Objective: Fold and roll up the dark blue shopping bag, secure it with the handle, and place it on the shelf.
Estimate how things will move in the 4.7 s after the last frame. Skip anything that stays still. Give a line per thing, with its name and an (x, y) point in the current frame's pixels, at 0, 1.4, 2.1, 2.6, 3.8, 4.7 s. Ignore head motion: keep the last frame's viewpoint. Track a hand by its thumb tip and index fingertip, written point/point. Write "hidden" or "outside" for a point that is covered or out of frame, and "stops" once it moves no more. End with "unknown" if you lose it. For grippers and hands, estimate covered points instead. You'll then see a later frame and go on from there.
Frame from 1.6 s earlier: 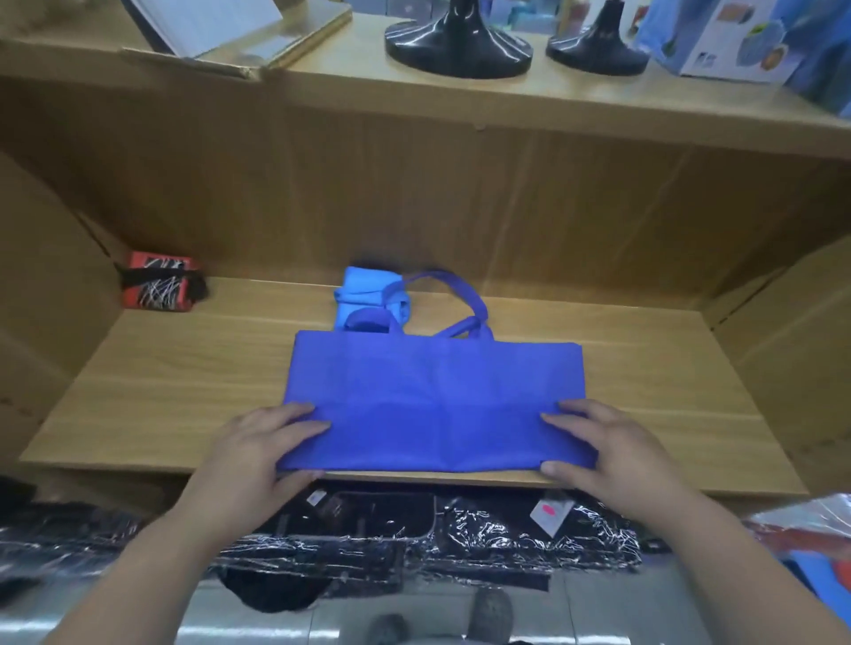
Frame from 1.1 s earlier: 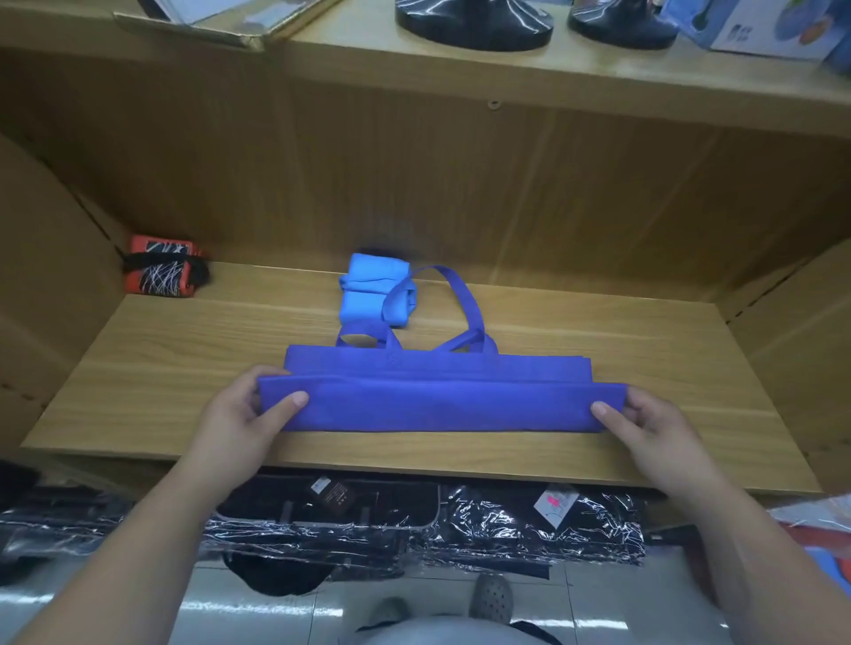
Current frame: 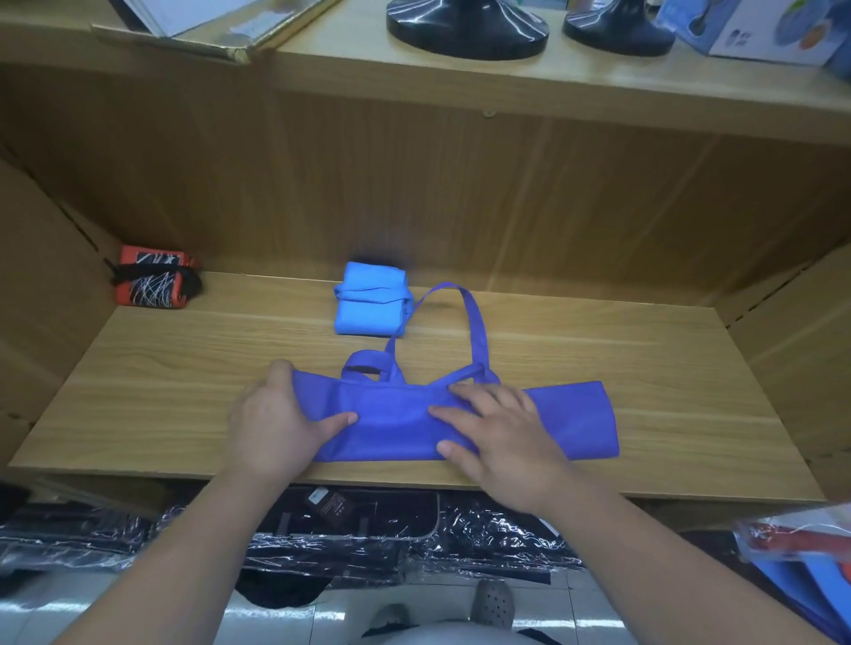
dark blue shopping bag: (445, 420) (438, 438) (401, 449) (381, 427) (406, 408) (466, 409)
left hand: (354, 414)/(293, 389) (347, 446)/(290, 392) (261, 451)/(244, 440) (256, 403)/(258, 395) (343, 379)/(351, 329) (528, 464)/(494, 422)
right hand: (443, 442)/(436, 413) (436, 459)/(416, 415) (404, 463)/(397, 428) (429, 519)/(402, 440) (455, 430)/(458, 419) (540, 445)/(517, 423)

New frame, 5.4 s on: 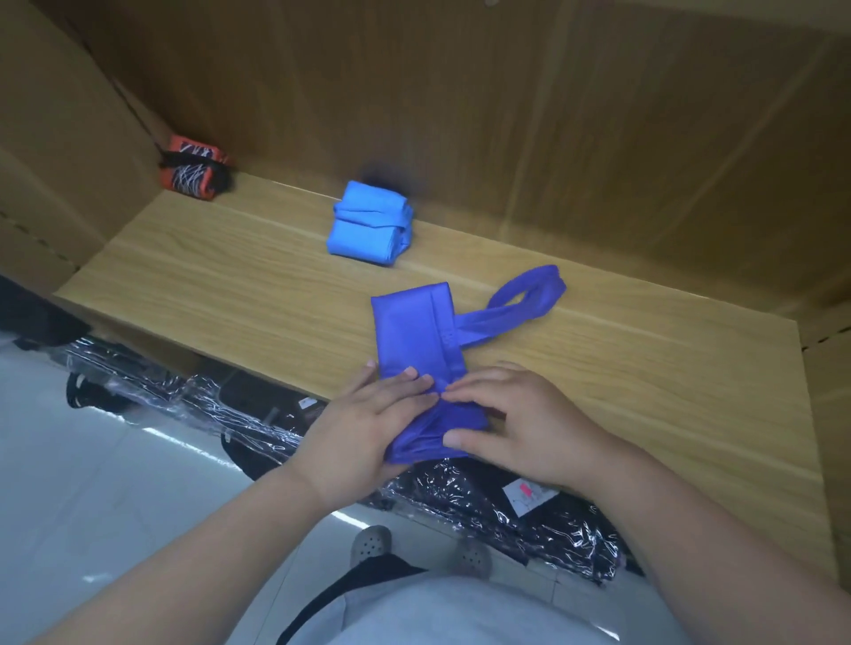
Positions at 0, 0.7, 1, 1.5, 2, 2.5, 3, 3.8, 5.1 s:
dark blue shopping bag: (423, 372) (413, 374) (411, 371) (412, 371) (409, 355) (385, 338) (373, 332) (395, 332) (431, 364)
left hand: (425, 459)/(433, 393) (406, 352)/(406, 348) (412, 334)/(401, 318) (411, 332)/(402, 328) (416, 326)/(404, 296) (392, 293)/(383, 272) (381, 289)/(368, 275) (405, 290)/(396, 279) (430, 337)/(438, 356)
right hand: (443, 431)/(441, 393) (430, 361)/(437, 341) (427, 341)/(434, 338) (417, 334)/(428, 333) (420, 340)/(431, 342) (472, 388)/(479, 381) (476, 365)/(485, 365) (658, 239)/(513, 255) (442, 363)/(453, 367)

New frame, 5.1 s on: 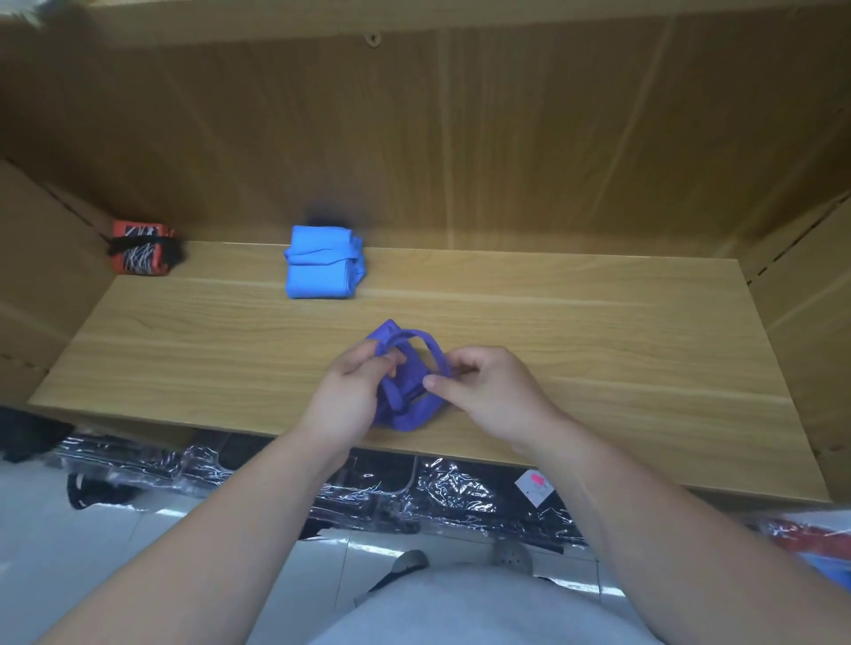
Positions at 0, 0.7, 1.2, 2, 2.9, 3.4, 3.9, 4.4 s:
dark blue shopping bag: (406, 382) (392, 376) (390, 384) (369, 379) (414, 344) (449, 357) (501, 346) (540, 361)
left hand: (398, 356)/(409, 373) (374, 332)/(380, 374) (372, 360)/(366, 352) (350, 329)/(369, 333) (378, 294)/(392, 308) (395, 296)/(413, 320) (473, 290)/(499, 311) (501, 291)/(512, 335)
right hand: (416, 378)/(428, 379) (432, 349)/(425, 365) (407, 339)/(404, 343) (380, 351)/(384, 325) (430, 271)/(429, 308) (447, 284)/(429, 299) (524, 286)/(519, 307) (544, 294)/(553, 319)

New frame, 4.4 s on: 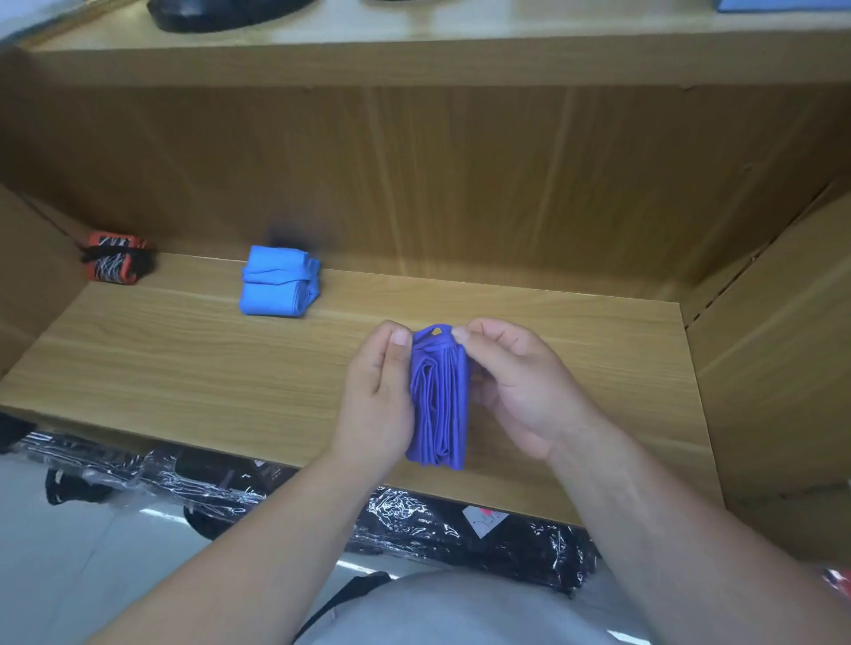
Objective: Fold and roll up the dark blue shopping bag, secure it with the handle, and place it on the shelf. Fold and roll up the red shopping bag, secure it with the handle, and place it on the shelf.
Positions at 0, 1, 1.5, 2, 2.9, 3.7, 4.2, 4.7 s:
dark blue shopping bag: (437, 396) (459, 425) (455, 393) (443, 361) (499, 342) (503, 301) hidden hidden
left hand: (405, 326)/(415, 368) (450, 345)/(451, 385) (469, 344)/(461, 315) (458, 343)/(424, 316) (462, 332)/(456, 291) (499, 344)/(492, 313) outside outside
right hand: (446, 331)/(453, 356) (485, 343)/(469, 367) (474, 355)/(461, 350) (463, 368)/(464, 350) (506, 359)/(522, 355) (591, 428)/(592, 412) outside outside

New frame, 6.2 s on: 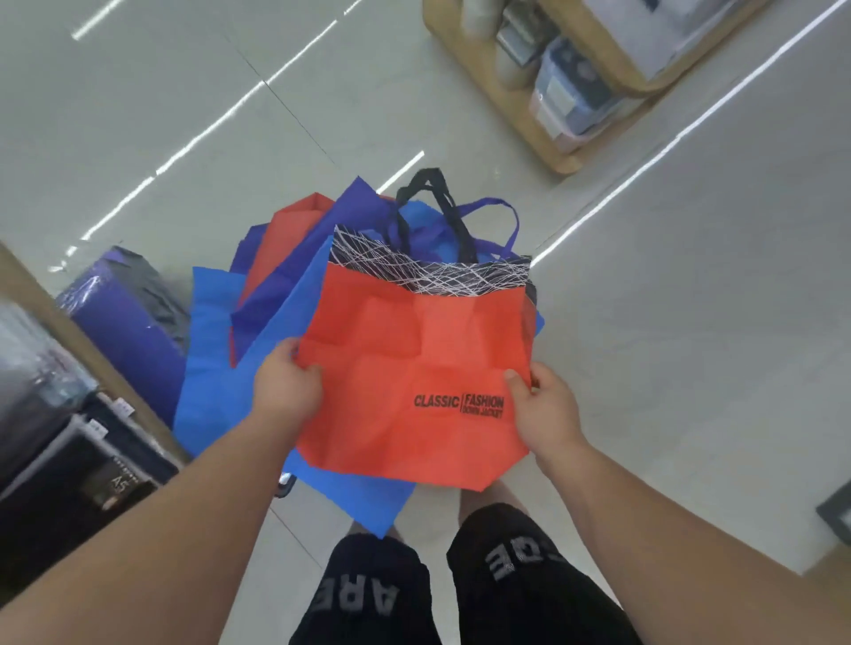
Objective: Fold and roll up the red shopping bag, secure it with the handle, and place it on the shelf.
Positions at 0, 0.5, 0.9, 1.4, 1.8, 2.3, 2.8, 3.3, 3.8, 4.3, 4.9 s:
red shopping bag with black handles: (415, 366) (273, 466) outside hidden hidden hidden hidden hidden hidden hidden outside
left hand: (311, 369)/(309, 346) (92, 604)/(130, 578) outside unknown
right hand: (507, 371)/(509, 388) (406, 409)/(446, 412) outside unknown

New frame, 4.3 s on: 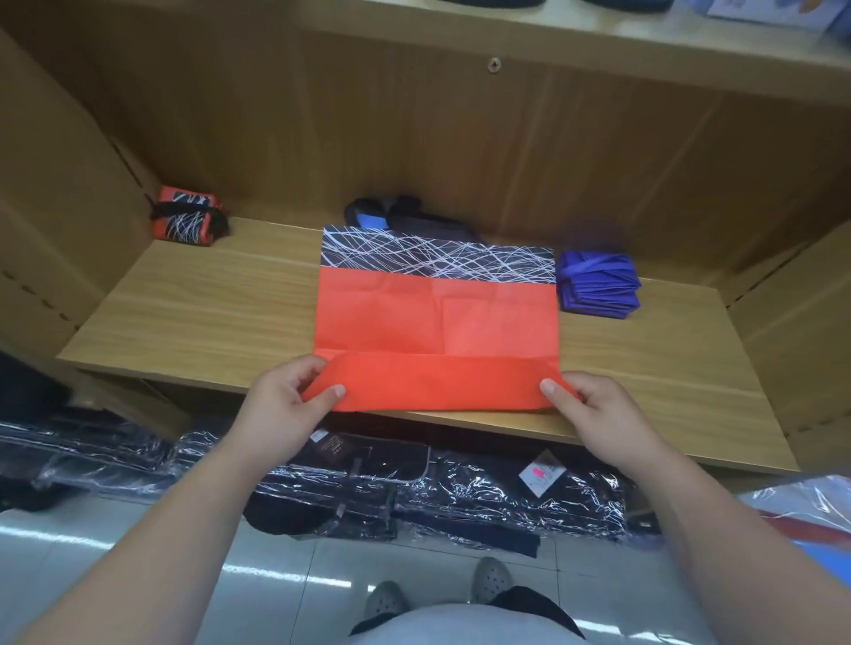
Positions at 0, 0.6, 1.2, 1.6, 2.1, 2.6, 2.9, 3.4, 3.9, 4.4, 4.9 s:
red shopping bag with black handles: (437, 330) (441, 331) (448, 345) (449, 349) (438, 355) (445, 371) (446, 366) (452, 375) (452, 368) (433, 346) (434, 328)
left hand: (341, 387)/(346, 373) (345, 388)/(355, 377) (345, 405)/(353, 372) (353, 350)/(338, 339) (346, 359)/(336, 346) (347, 416)/(352, 370) (342, 348)/(332, 336) (356, 367)/(329, 327) (360, 358)/(327, 354) (347, 315)/(342, 313) (399, 284)/(406, 271)
right hand: (543, 381)/(545, 405) (525, 389)/(521, 376) (549, 426)/(545, 410) (540, 363)/(557, 372) (527, 381)/(526, 368) (547, 435)/(546, 393) (567, 376)/(556, 382) (552, 385)/(567, 353) (480, 411)/(448, 377) (456, 392)/(425, 360) (470, 342)/(467, 345)

